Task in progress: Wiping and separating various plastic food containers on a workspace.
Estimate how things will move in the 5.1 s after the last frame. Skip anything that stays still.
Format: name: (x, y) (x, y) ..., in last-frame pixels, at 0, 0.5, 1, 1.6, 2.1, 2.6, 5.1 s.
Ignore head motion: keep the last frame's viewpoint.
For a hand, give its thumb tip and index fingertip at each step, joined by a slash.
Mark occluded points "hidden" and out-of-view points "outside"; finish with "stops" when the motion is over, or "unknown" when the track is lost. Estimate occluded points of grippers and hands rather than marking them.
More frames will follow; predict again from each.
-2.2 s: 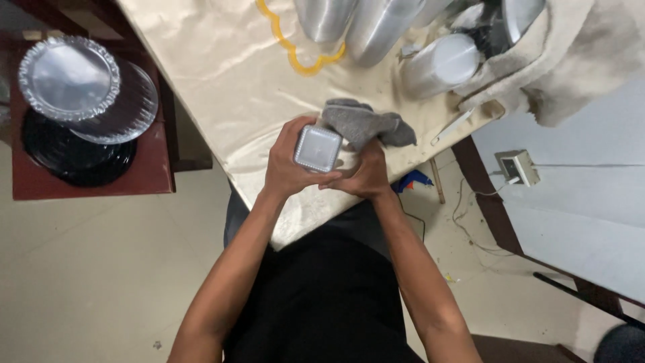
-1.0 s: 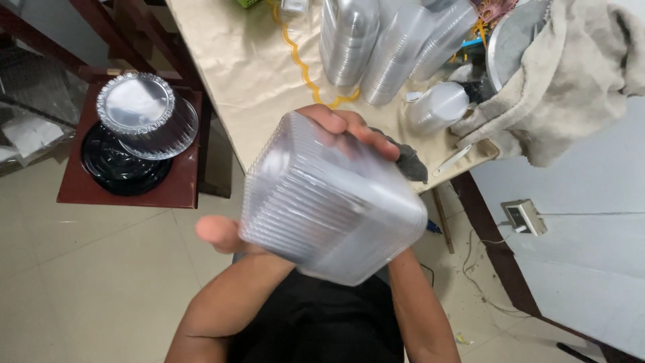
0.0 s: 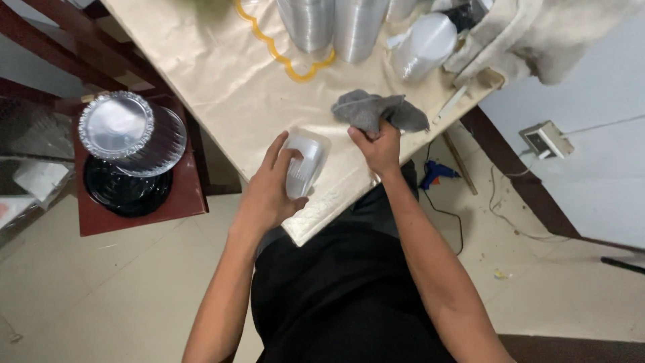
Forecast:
stack of small square clear containers: (303, 165) (301, 175) (306, 153) (280, 138) (279, 145) (310, 148) (317, 142)
gray wiping cloth: (379, 112) (380, 113) (391, 115) (379, 114) (378, 114) (378, 114) (366, 163)
left hand: (312, 201)/(294, 153) (317, 190)/(308, 154) (321, 169)/(294, 144) (299, 151)/(279, 154) (254, 151)/(271, 137) (286, 147)/(290, 130) (359, 169)/(362, 160)

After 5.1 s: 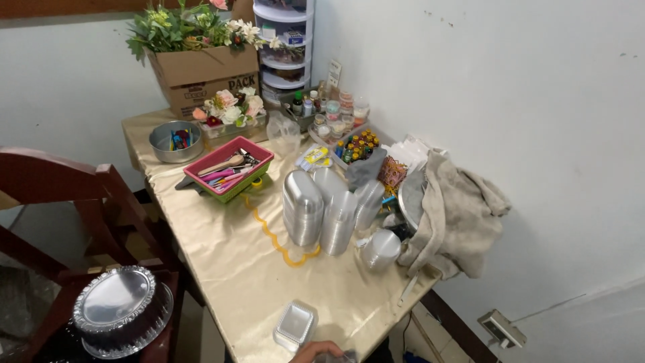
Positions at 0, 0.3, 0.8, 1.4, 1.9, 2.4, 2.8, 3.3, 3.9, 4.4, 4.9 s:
stack of small square clear containers: (295, 325) (295, 325) (295, 325) (295, 325) (297, 339) (290, 333) (286, 329) (265, 215) hidden hidden hidden
gray wiping cloth: (338, 358) outside outside outside (355, 326) (354, 324) (353, 326) (351, 326) (355, 326) (362, 328) (360, 322)
stack of clear ribbed dome lids: (122, 312) (122, 312) (122, 312) (122, 312) (122, 312) (122, 312) (122, 312) (122, 312) (122, 312) (103, 317) (98, 325)

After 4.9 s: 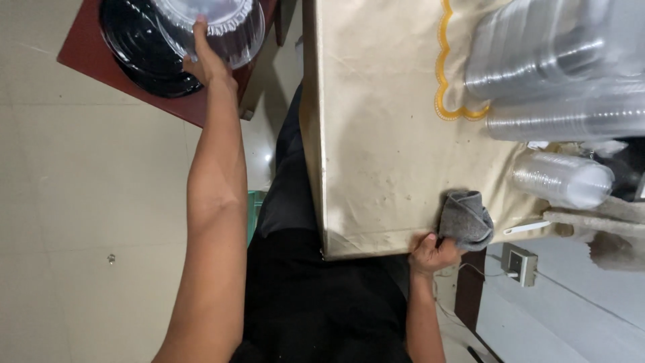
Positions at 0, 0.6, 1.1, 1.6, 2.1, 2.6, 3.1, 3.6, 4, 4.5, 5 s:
gray wiping cloth: (466, 219) (459, 214) (460, 216) (464, 238) (474, 247) (487, 259) stops
stack of clear ribbed dome lids: (210, 24) (179, 35) (188, 96) (408, 166) (490, 226) (422, 298) (417, 302) (417, 341) (387, 328) outside outside
left hand: (202, 25)/(188, 54) (154, 99)/(203, 69) (204, 138)/(270, 116) (277, 204)/(339, 161) (338, 190)/(363, 158) (441, 347)/(455, 265) (420, 340)/(445, 265) (341, 313)/(360, 201) (284, 243)/(311, 206) (370, 357)/(388, 258) outside/(409, 253)
right hand: (433, 236)/(448, 228) (427, 230)/(449, 214) (427, 230)/(447, 216) (481, 243)/(490, 226) (478, 301)/(468, 278) (453, 296)/(425, 283) (433, 342)/(426, 306) outside outside outside outside

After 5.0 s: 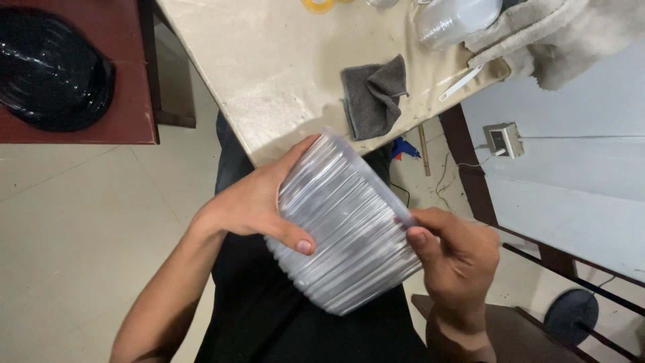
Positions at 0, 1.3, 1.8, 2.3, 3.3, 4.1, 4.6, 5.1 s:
stack of clear ribbed dome lids: (341, 224) (268, 222) (274, 214) (278, 221) (300, 226) (322, 219) (333, 221) (330, 222)
left hand: (308, 252)/(314, 134) (308, 233)/(289, 132) (317, 228)/(294, 128) (297, 214)/(332, 131) (329, 225)/(352, 154) (361, 195)/(349, 142) (374, 207)/(353, 149) (368, 207)/(354, 147)
right hand: (413, 227)/(406, 215) (344, 259)/(332, 234) (362, 244)/(357, 216) (323, 200)/(326, 197) (360, 211)/(363, 210) (376, 204)/(389, 209) (381, 215)/(400, 218) (380, 219)/(396, 217)

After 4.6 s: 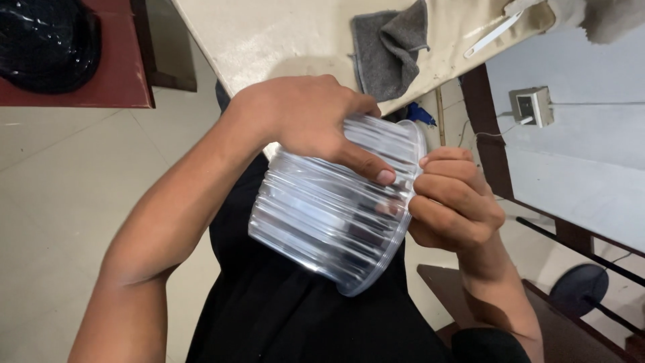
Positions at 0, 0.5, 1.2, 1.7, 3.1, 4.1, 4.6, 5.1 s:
stack of clear ribbed dome lids: (336, 204) (332, 204) (318, 204) (312, 207) (342, 160) (355, 148) (347, 135) (347, 139)
left hand: (381, 189)/(360, 124) (374, 188)/(360, 121) (356, 188)/(349, 115) (339, 185)/(345, 113) (286, 216)/(275, 104) (317, 205)/(295, 99) (387, 223)/(377, 92) (382, 226)/(370, 100)
right hand: (389, 198)/(410, 201) (387, 202)/(405, 200) (384, 218)/(385, 205) (377, 211)/(379, 199) (431, 231)/(424, 210) (427, 208)/(426, 196) (412, 198)/(416, 190) (419, 200)/(419, 196)

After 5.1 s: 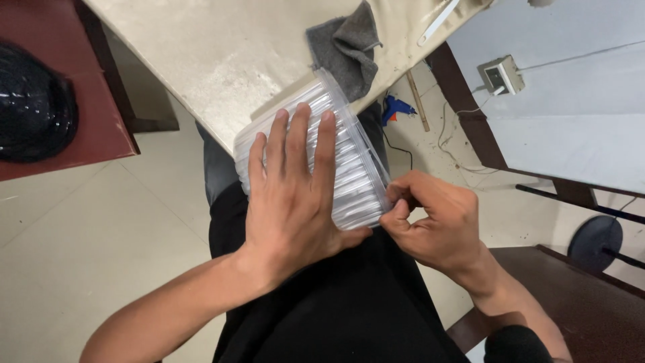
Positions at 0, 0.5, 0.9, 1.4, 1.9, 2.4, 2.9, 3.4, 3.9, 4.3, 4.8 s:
stack of clear ribbed dome lids: (312, 156) (310, 143) (311, 148) (321, 154) (300, 183) (301, 193) (246, 208) (227, 223) (253, 188) (273, 182) (285, 180)
single clear ribbed dome lid: hidden hidden hidden hidden hidden hidden (503, 56) outside hidden hidden hidden
left hand: (367, 230)/(323, 117) (359, 215)/(313, 92) (346, 193)/(294, 59) (309, 201)/(271, 87) (347, 254)/(295, 106) (365, 258)/(295, 116) (233, 298)/(190, 138) (199, 305)/(149, 182) (314, 241)/(226, 112) (338, 248)/(254, 115) (354, 251)/(300, 118)
right hand: (395, 199)/(393, 195) (387, 215)/(381, 194) (388, 193)/(383, 182) (399, 202)/(395, 188) (378, 247)/(377, 236) (388, 258)/(391, 245) (540, 152)/(539, 148) (285, 25)/(283, 17) (344, 239)/(332, 193) (354, 228)/(344, 202) (380, 235)/(370, 214)

